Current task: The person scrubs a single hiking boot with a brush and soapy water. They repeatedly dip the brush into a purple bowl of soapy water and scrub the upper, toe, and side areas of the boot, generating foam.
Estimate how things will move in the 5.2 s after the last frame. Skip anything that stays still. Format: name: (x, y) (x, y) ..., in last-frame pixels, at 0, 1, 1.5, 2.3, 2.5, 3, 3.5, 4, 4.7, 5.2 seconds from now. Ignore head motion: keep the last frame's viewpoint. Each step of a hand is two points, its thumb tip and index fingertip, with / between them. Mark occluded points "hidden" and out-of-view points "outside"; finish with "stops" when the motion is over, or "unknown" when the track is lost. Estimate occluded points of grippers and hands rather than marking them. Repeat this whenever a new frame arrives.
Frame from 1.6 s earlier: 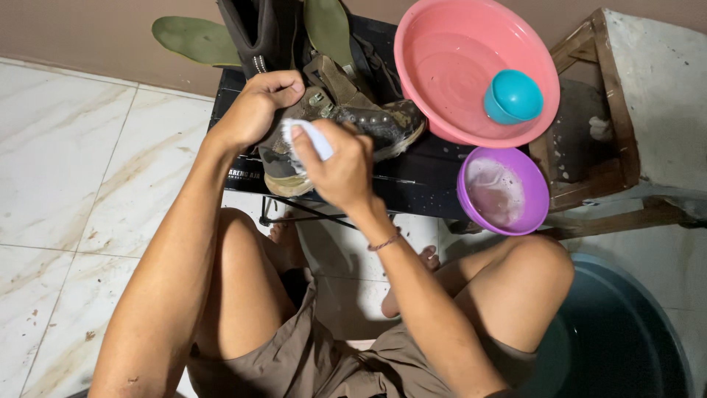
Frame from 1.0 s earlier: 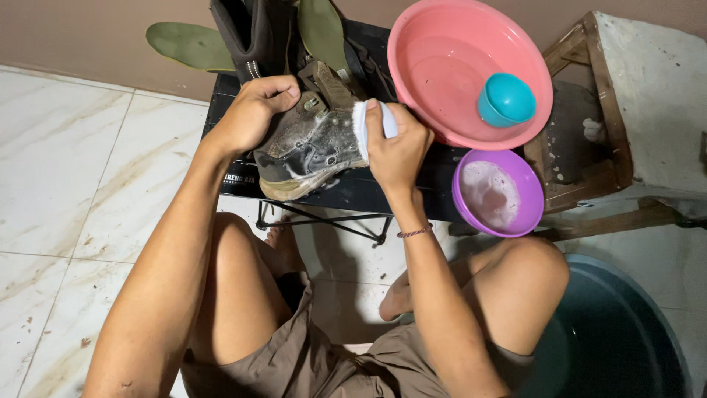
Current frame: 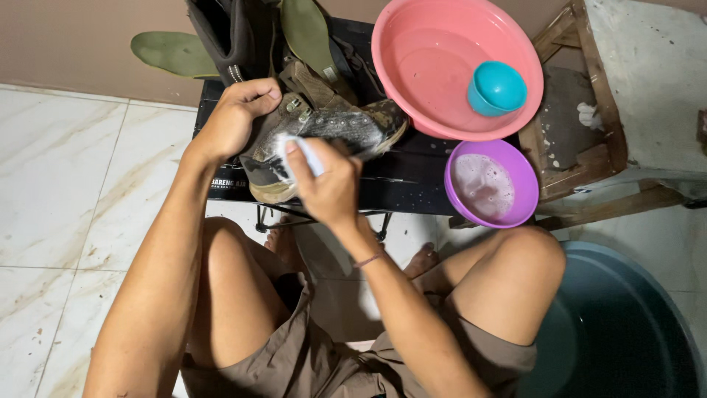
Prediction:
brown hiking boot: (316, 128) (300, 143) (302, 142) (302, 143) (305, 147) (302, 140) (308, 122) (311, 126) stops
white scrub brush: (299, 157) (315, 100) (279, 113) (314, 90) (288, 115) (321, 104) (294, 129) (298, 154) (286, 181) (291, 178)
left hand: (278, 96)/(277, 111) (271, 106)/(283, 119) (269, 94)/(264, 120) (263, 109)/(276, 119) (270, 105)/(259, 120) (263, 105)/(274, 117) (265, 103)/(277, 116) (263, 100)/(267, 116) (262, 95)/(250, 110) (258, 96)/(243, 105)
right hand: (284, 147)/(288, 151) (299, 79)/(301, 90) (266, 94)/(270, 109) (298, 70)/(307, 95) (283, 79)/(284, 110) (307, 83)/(312, 107) (274, 110)/(273, 127) (280, 143)/(279, 158) (286, 180)/(284, 187) (294, 179)/(292, 184)

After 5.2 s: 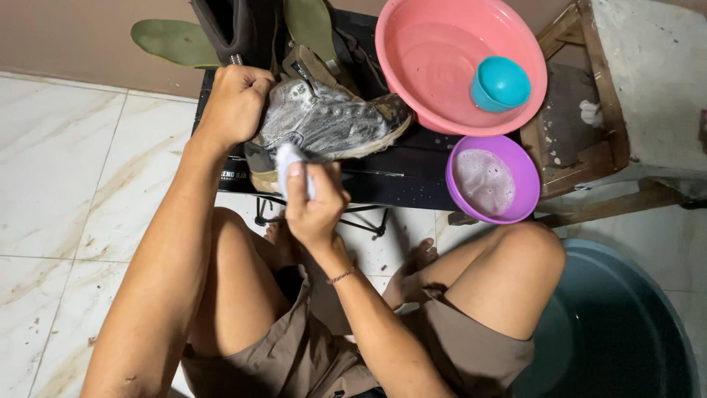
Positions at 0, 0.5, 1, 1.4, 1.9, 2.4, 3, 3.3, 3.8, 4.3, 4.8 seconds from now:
white scrub brush: (293, 170) (308, 172) (309, 168) (389, 146) (345, 154) (285, 172) (304, 169) (384, 137) (291, 177) (321, 150) (373, 121)
right hand: (296, 171)/(294, 176) (299, 171)/(300, 185) (285, 183)/(288, 191) (377, 135)/(381, 168) (333, 154)/(329, 179) (271, 176)/(278, 213) (289, 173)/(290, 201) (380, 135)/(372, 162) (265, 185)/(272, 216) (306, 155)/(299, 178) (379, 103)/(365, 131)

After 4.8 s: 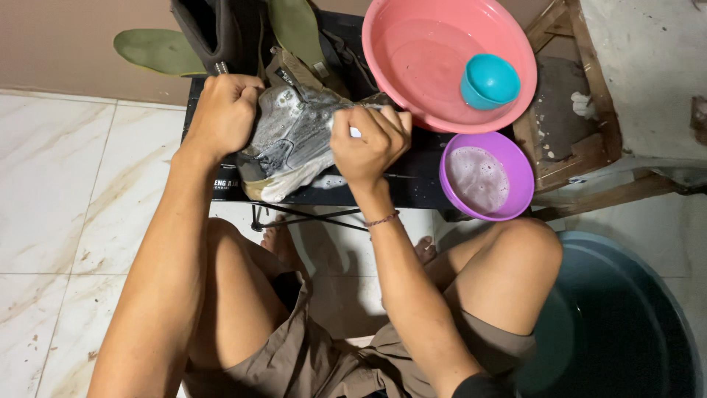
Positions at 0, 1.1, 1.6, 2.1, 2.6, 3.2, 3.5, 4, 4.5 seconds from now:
brown hiking boot: (306, 127) (308, 131) (304, 118) (305, 119) (290, 135) (305, 120) (307, 131) (311, 126) (311, 124)
white scrub brush: (360, 126) (349, 135) (295, 150) (292, 147) (311, 123) (290, 154) (372, 148) (304, 183) (347, 161)
right hand: (365, 108)/(353, 137) (354, 120)/(346, 146) (290, 127)/(286, 154) (288, 126)/(284, 156) (306, 104)/(295, 129) (284, 128)/(284, 159) (376, 129)/(369, 154) (302, 182)/(297, 209) (337, 162)/(329, 187)

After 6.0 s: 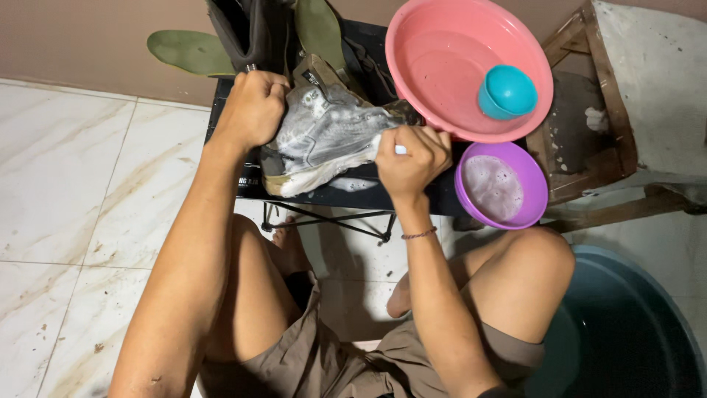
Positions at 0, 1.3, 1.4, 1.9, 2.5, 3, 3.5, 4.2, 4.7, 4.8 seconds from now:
brown hiking boot: (326, 128) (329, 129) (329, 129) (355, 133) (308, 147) (307, 145) (309, 143) (316, 147) stops
white scrub brush: (395, 146) (401, 152) (427, 145) (404, 157) (423, 158) (363, 162) (367, 164) (405, 147) (404, 138) (395, 135)
left hand: (274, 89)/(266, 106) (272, 90)/(267, 106) (272, 93)/(266, 105) (368, 99)/(321, 112) (323, 105)/(274, 110) (323, 106)/(292, 107) (318, 108)/(295, 111) (322, 114)/(299, 115) (320, 115)/(306, 114) (323, 117)/(314, 111)
right hand: (407, 128)/(399, 154) (406, 143)/(396, 164) (435, 132)/(426, 156) (399, 150)/(393, 177) (441, 143)/(442, 174) (350, 158)/(358, 193) (359, 153)/(362, 181) (408, 132)/(416, 154) (413, 121)/(418, 141) (400, 118)/(405, 139)

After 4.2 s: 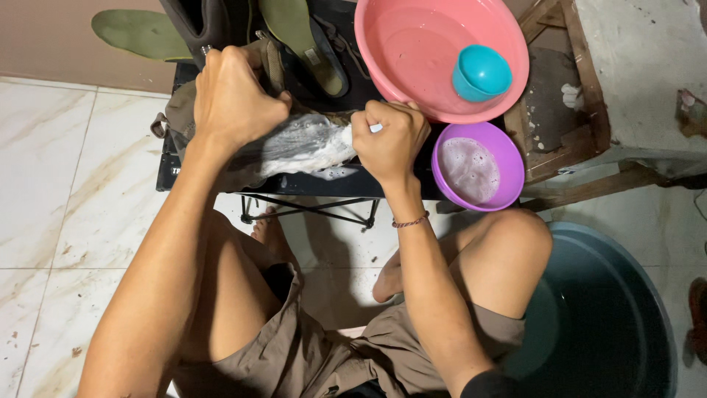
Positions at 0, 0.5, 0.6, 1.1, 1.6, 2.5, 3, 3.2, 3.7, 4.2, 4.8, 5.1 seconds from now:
white scrub brush: (370, 130) (370, 121) (360, 118) (359, 119) (363, 121) (336, 151) (328, 158) (378, 134) (349, 138) (332, 152) (321, 126) (367, 119)
left hand: (280, 98)/(254, 99) (278, 98)/(262, 98) (281, 100)/(271, 94) (280, 104)/(264, 99) (280, 103)/(264, 101) (271, 94)/(259, 87) (273, 95)/(259, 94) (274, 97)/(257, 101) (272, 97)/(268, 93) (273, 99)/(263, 101) (270, 91)/(255, 95) (269, 94)/(264, 92)
right hand: (372, 114)/(381, 137) (379, 102)/(385, 124) (364, 99)/(370, 122) (364, 102)/(376, 120) (369, 103)/(383, 122) (332, 149)/(323, 176) (315, 162)/(317, 197) (381, 124)/(377, 154) (350, 128)/(352, 160) (324, 154)/(327, 186) (319, 105)/(323, 131) (367, 100)/(369, 126)

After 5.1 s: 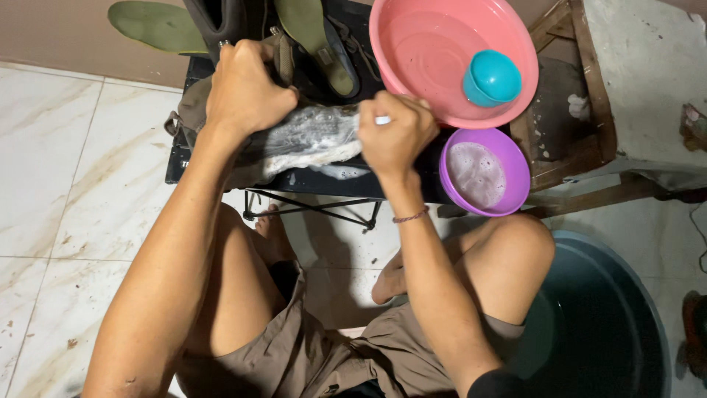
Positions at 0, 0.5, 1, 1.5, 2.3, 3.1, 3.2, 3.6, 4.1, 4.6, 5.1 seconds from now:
brown hiking boot: (278, 129) (279, 132) (281, 140) (287, 140) (283, 147) (286, 146) (286, 144) (287, 145) (288, 145) (289, 143) (294, 143)
white scrub brush: (381, 121) (377, 120) (376, 134) (374, 142) (343, 155) (346, 144) (347, 137) (339, 138) (341, 162) (364, 145) (355, 145)
left hand: (284, 92)/(279, 89) (291, 100)/(285, 94) (297, 111)/(279, 108) (299, 117)/(274, 108) (288, 135)/(280, 128) (297, 136)/(281, 128) (298, 135)/(283, 127) (298, 133)/(285, 126) (298, 132)/(279, 126) (295, 129)/(275, 123) (297, 131)/(273, 123)
right hand: (382, 101)/(383, 127) (391, 102)/(400, 124) (384, 116)/(397, 135) (378, 123)/(398, 136) (338, 140)/(356, 150) (345, 125)/(367, 135) (348, 119)/(367, 133) (339, 120)/(356, 132) (319, 127)/(358, 151) (354, 119)/(364, 131) (340, 120)/(351, 129)

